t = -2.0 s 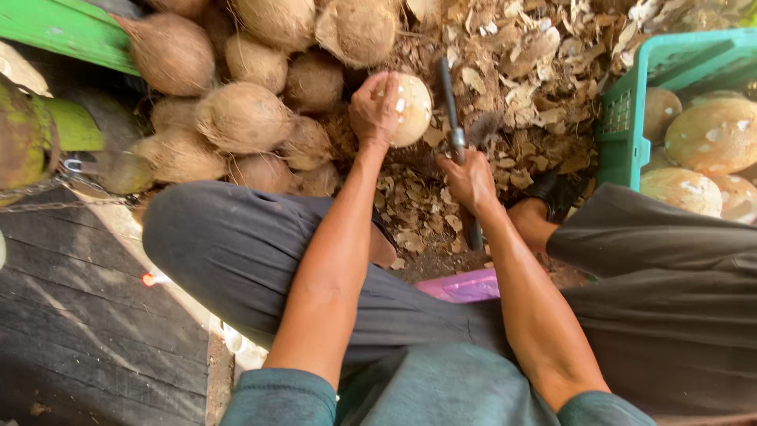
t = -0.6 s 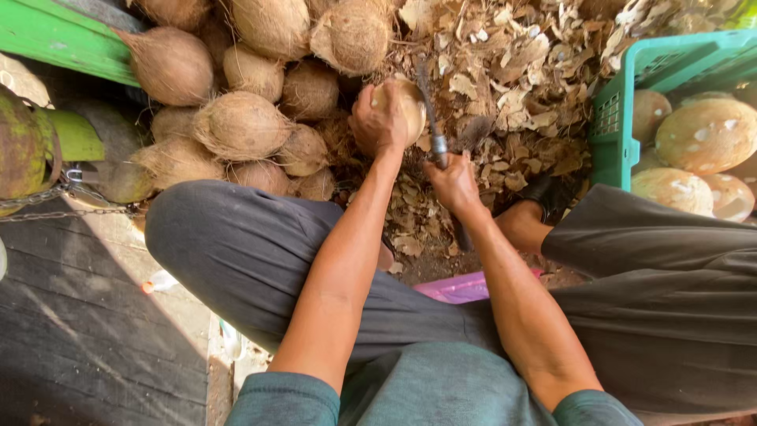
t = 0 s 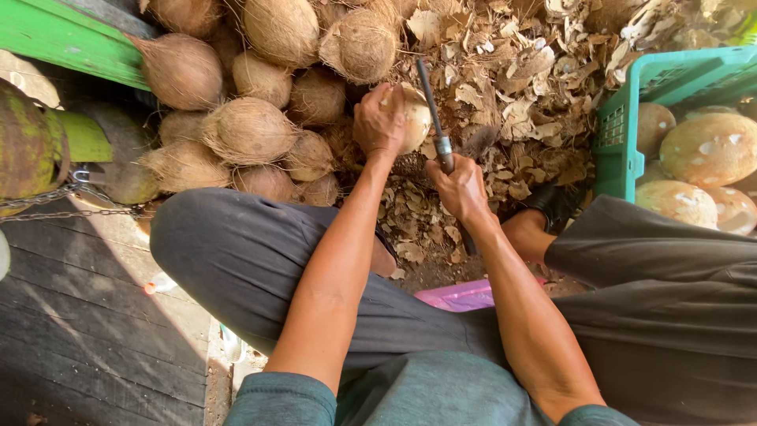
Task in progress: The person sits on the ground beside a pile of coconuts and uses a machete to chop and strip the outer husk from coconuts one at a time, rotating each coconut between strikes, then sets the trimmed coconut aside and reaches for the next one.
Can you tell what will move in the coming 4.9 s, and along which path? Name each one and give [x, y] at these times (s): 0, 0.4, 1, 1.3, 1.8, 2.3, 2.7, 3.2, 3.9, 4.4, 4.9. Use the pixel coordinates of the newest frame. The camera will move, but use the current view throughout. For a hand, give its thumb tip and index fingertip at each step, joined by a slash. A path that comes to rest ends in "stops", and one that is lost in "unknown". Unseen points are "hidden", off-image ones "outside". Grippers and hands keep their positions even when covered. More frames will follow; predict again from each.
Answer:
machete: [444, 147] [451, 149] [451, 149] [461, 135] [471, 131] [478, 127] [464, 132] [439, 146] [450, 151] [468, 131] [452, 144]
right hand: [434, 165]/[443, 179] [436, 170]/[446, 183] [436, 171]/[447, 184] [437, 150]/[446, 167] [443, 148]/[453, 162] [445, 142]/[452, 162] [440, 155]/[447, 163] [421, 170]/[431, 180] [427, 175]/[430, 182] [450, 145]/[463, 165] [449, 160]/[448, 177]

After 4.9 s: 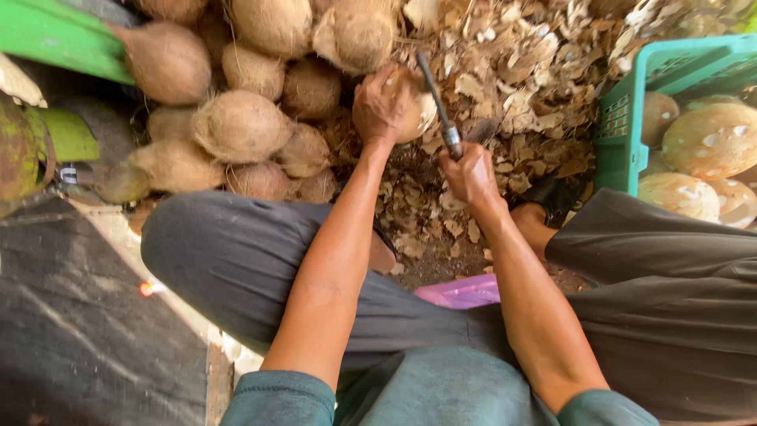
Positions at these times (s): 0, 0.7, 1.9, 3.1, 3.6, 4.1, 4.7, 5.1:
machete: [451, 136] [467, 130] [452, 143] [448, 133] [442, 141] [447, 140] [465, 128] [466, 127]
left hand: [411, 70]/[394, 66] [414, 80]/[396, 89] [409, 92]/[388, 83] [407, 87]/[386, 83] [389, 68]/[386, 87] [396, 74]/[382, 82] [397, 70]/[384, 74] [399, 75]/[397, 86]
right hand: [448, 153]/[447, 170] [450, 142]/[463, 162] [442, 170]/[451, 177] [433, 159]/[439, 168] [429, 160]/[438, 173] [432, 165]/[440, 174] [449, 142]/[457, 155] [446, 138]/[458, 161]

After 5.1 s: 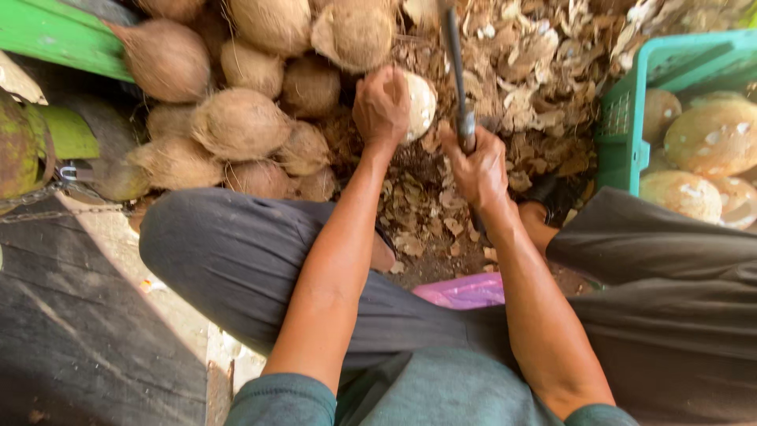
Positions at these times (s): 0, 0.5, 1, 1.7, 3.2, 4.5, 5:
machete: [466, 124] [460, 126] [466, 135] [451, 132] [450, 131] [459, 128] [456, 132]
left hand: [399, 72]/[397, 83] [404, 79]/[401, 82] [404, 75]/[402, 73] [400, 75]/[396, 74] [398, 76]/[378, 74] [422, 80]/[403, 67] [417, 85]/[399, 70]
right hand: [446, 136]/[458, 159] [446, 150]/[461, 167] [449, 157]/[466, 171] [431, 154]/[442, 165] [435, 144]/[451, 165] [444, 146]/[457, 162] [438, 158]/[450, 168]

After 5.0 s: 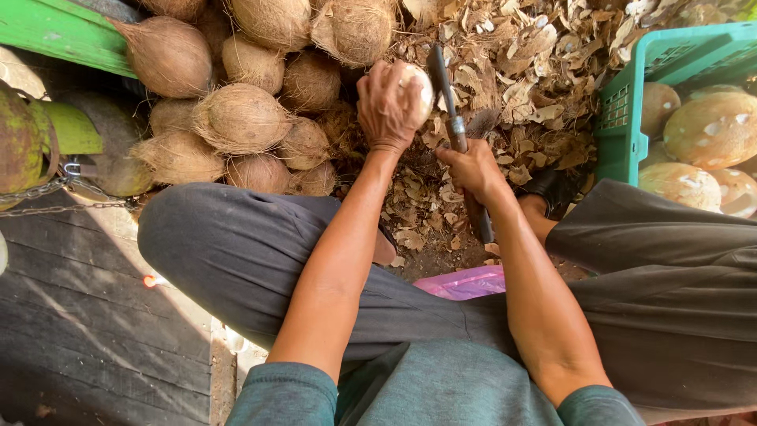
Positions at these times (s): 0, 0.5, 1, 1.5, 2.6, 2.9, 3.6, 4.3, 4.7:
machete: [457, 127] [441, 130] [464, 109] [454, 113] [457, 125] [449, 137] [459, 130] [445, 134] [443, 133]
pale peeled coconut: [401, 97] [390, 101] [400, 114] [388, 114] [395, 110] stops
left hand: [417, 80]/[399, 65] [394, 80]/[388, 69] [413, 100]/[398, 80] [408, 121]/[381, 77] [401, 83]/[390, 73] [408, 89]/[388, 73] [391, 69]/[374, 87] stops
right hand: [438, 153]/[450, 162] [427, 150]/[437, 162] [439, 127]/[445, 140] [439, 136]/[442, 148] [433, 138]/[443, 158] [431, 153]/[445, 172] [445, 146]/[444, 158] [443, 157]/[440, 164] [430, 150]/[443, 163]

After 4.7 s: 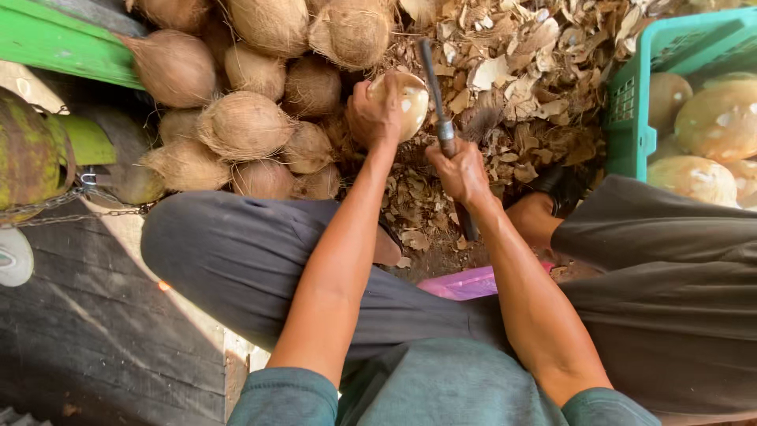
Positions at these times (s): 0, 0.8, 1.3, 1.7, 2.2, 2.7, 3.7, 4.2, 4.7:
machete: [446, 131] [448, 128] [442, 125] [457, 127] [459, 118] [454, 126] [452, 126] [458, 125] [454, 118]
left hand: [391, 71]/[375, 87] [421, 98]/[377, 64] [420, 100]/[383, 65] [419, 101]/[390, 57] [394, 78]/[366, 64] [404, 63]/[395, 79] [411, 66]/[393, 73] [416, 62]/[399, 69] [419, 118]/[384, 73]
right hand: [433, 149]/[446, 162] [431, 151]/[445, 162] [429, 151]/[439, 159] [447, 147]/[464, 160] [441, 137]/[454, 154] [441, 139]/[458, 160] [443, 147]/[455, 160] [450, 151]/[458, 161] [445, 141]/[454, 155]

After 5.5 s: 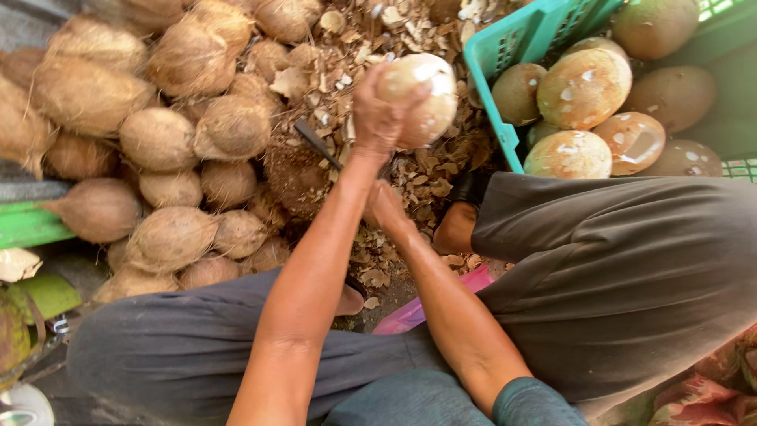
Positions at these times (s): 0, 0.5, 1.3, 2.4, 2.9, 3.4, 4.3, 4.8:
machete: [343, 169] [336, 185] [335, 168] [399, 101] [379, 159] [374, 165] [426, 104] [407, 128]
pale peeled coconut: [414, 101] [712, 60] [681, 61] hidden hidden hidden hidden hidden
brown husked coconut with pointed tip: [99, 209] [99, 209] [99, 209] [99, 209] [135, 192] [128, 203] [317, 154] [319, 158]
left hand: [427, 86]/[403, 68] [705, 109]/[733, 16] [408, 117]/[401, 93] [118, 227]/[96, 217] [165, 180]/[96, 189] [142, 180]/[82, 220] [311, 137]/[249, 138] [338, 150]/[296, 127]
right hand: [353, 196]/[359, 202] [325, 198]/[333, 206] [325, 187]/[337, 193] [381, 120]/[391, 128] [383, 177]/[393, 183] [378, 183]/[388, 192] [414, 134]/[420, 137] [403, 156]/[410, 160]

